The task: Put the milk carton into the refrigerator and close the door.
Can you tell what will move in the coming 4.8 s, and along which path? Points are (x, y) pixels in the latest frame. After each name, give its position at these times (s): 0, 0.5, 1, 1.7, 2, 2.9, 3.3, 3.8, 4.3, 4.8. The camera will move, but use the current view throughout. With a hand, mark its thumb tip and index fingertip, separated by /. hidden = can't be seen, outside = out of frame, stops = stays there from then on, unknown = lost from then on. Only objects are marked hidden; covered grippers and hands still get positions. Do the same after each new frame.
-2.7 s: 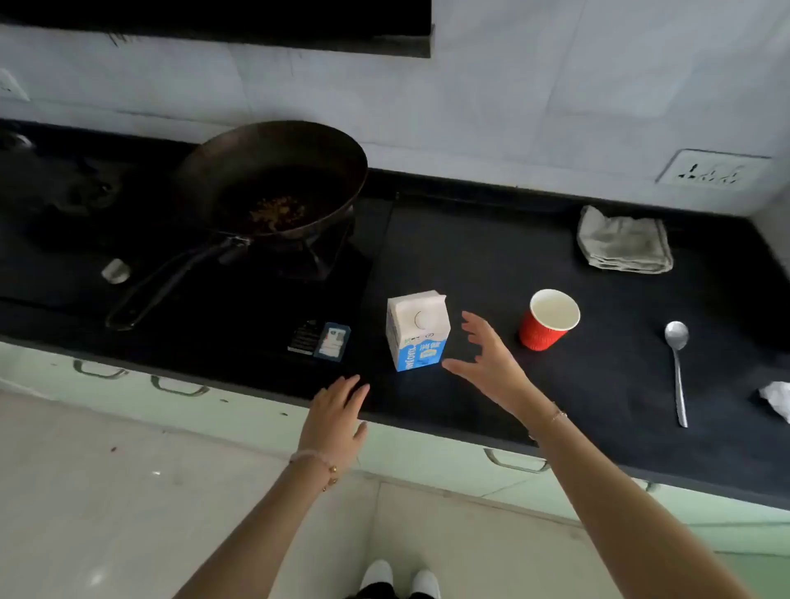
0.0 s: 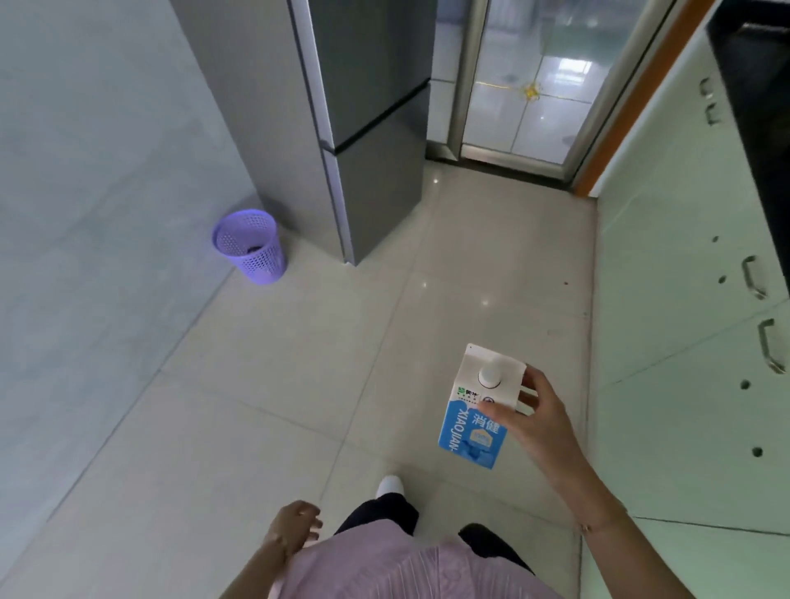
blue and white milk carton: (481, 406) (416, 272) (407, 142) (395, 43) (400, 39) (408, 32) (445, 38) (515, 29) (581, 32) (585, 6)
grey upper refrigerator door: (370, 56) (370, 56) (370, 56) outside outside outside outside outside outside outside
left hand: (309, 526)/(322, 531) (300, 413)/(308, 414) (305, 257)/(312, 250) outside outside outside outside outside outside outside
right hand: (481, 406)/(502, 369) (416, 265)/(431, 243) (406, 134)/(419, 119) (393, 34)/(409, 21) (400, 33)/(414, 17) (408, 27)/(423, 14) (444, 33)/(461, 19) (515, 27)/(532, 7) (583, 31)/(605, 9) (586, 5)/outside

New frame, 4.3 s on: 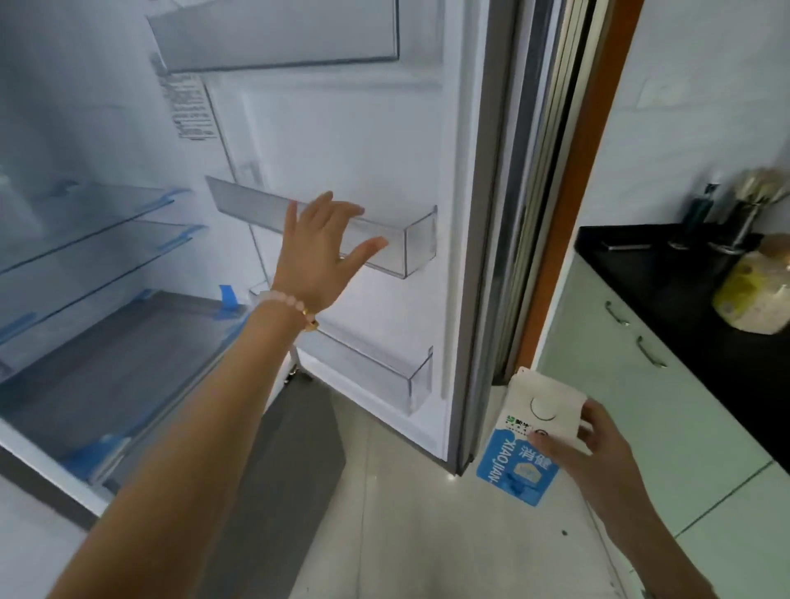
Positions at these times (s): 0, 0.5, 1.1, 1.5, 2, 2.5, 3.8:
blue and white milk carton: (531, 437) (510, 374) (442, 219) (439, 108) (432, 109) (411, 145) (408, 147)
grey upper refrigerator door: (358, 210) (378, 177) (393, 168) (385, 168) (381, 172) (384, 168) (391, 168)
left hand: (386, 244)/(356, 220) (403, 205)/(406, 176) (357, 184)/(346, 184) (363, 180)/(350, 180) (362, 168)/(350, 180) (359, 169)/(347, 178) (359, 180)/(345, 194)
right hand: (534, 440)/(552, 399) (512, 376)/(530, 344) (444, 220)/(466, 189) (445, 106)/(467, 82) (436, 114)/(453, 81) (411, 141)/(421, 119) (506, 119)/(516, 104)

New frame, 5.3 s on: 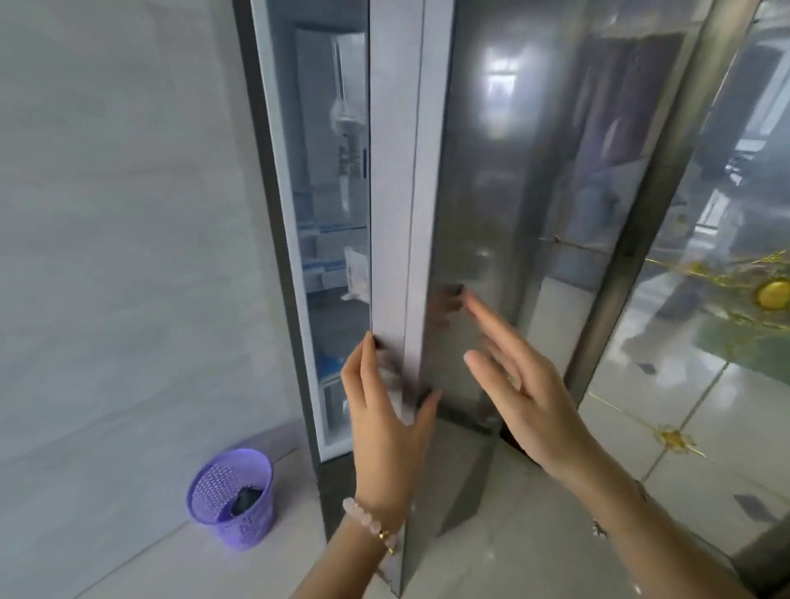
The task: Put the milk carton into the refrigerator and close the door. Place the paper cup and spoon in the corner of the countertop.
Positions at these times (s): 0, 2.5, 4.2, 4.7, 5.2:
grey upper refrigerator door: (494, 247) (422, 451) stops

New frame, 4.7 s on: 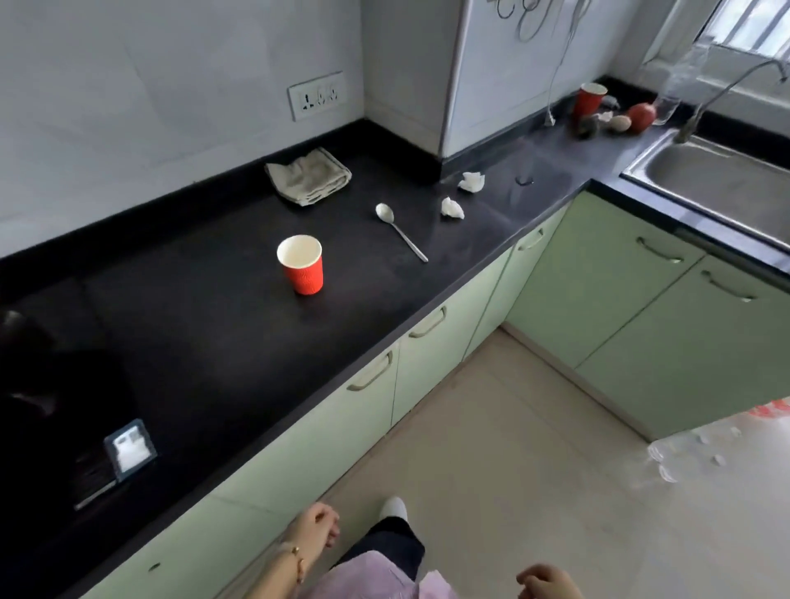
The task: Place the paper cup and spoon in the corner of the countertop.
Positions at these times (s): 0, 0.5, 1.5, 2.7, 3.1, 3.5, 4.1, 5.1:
red paper cup: (302, 264) (302, 264) (302, 264) (306, 297) (293, 498) outside hidden hidden
long metal spoon: (400, 231) (400, 231) (397, 226) (383, 236) (328, 354) outside outside hidden
left hand: (324, 518)/(336, 526) (357, 344)/(372, 337) (325, 271)/(278, 270) (335, 307)/(284, 297) (333, 468)/(262, 506) outside unknown
right hand: (526, 589)/(521, 595) (464, 325)/(450, 324) (416, 241)/(418, 241) (390, 245)/(385, 248) (341, 356)/(336, 363) outside outside unknown

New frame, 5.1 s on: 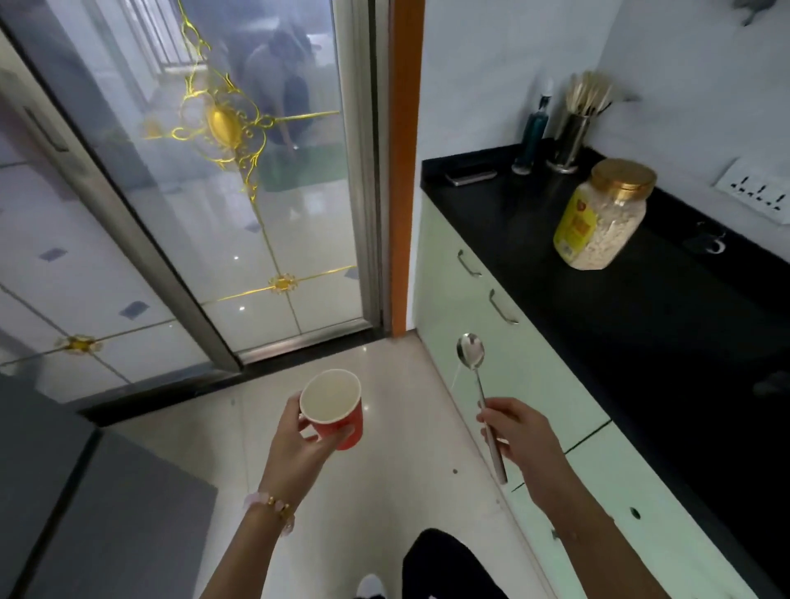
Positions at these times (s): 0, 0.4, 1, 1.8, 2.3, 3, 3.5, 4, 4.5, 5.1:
red paper cup: (333, 408) (365, 282) (455, 174) (548, 161) (591, 162) stops
long metal spoon: (481, 400) (465, 286) (516, 194) (565, 170) (585, 168) (584, 163) (607, 94) (607, 81) (595, 102) (577, 110)
left hand: (352, 430)/(326, 390) (376, 298)/(361, 270) (463, 187)/(456, 169) (546, 172)/(552, 156) (589, 169)/(592, 158) (561, 177)/(569, 170) (529, 188)/(537, 184) (526, 189)/(537, 184) (526, 188)/(537, 182) (512, 211)/(517, 209)
right hand: (484, 416)/(476, 408) (465, 293)/(462, 289) (515, 199)/(513, 196) (561, 173)/(562, 171) (581, 169)/(583, 167) (580, 166)/(582, 163) (596, 101)/(608, 95) (601, 88)/(604, 85) (590, 103)/(589, 105) (584, 107)/(584, 107)

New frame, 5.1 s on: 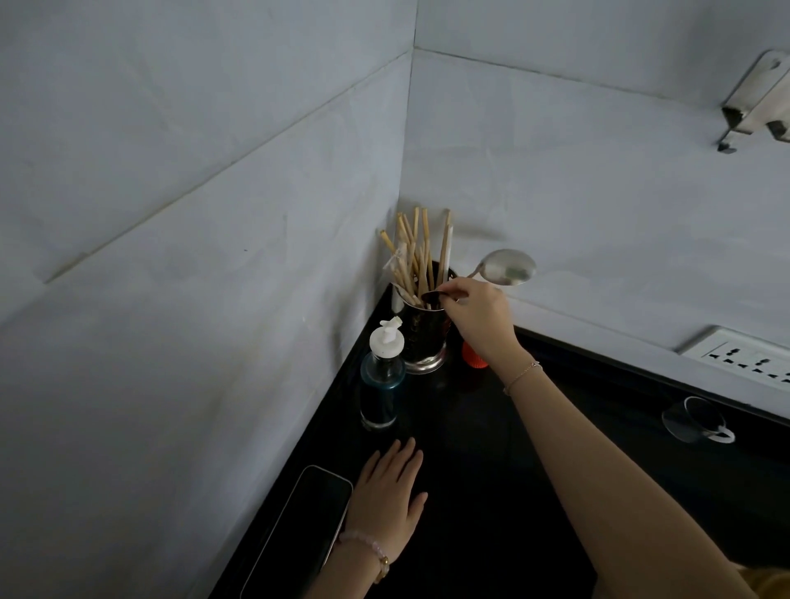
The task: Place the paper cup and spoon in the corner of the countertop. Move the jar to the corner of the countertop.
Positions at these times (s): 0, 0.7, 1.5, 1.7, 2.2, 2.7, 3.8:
oat jar with gold lid and yellow label: outside outside outside outside (697, 562) (628, 394) (622, 368)
left hand: (436, 546)/(422, 498) (428, 486)/(426, 447) outside/(496, 550) outside/(496, 550) (502, 596)/(505, 540) (494, 564)/(475, 580) outside/(469, 571)
right hand: (445, 294)/(437, 286) (503, 484)/(496, 453) outside outside outside (641, 445)/(687, 379) (649, 421)/(678, 380)

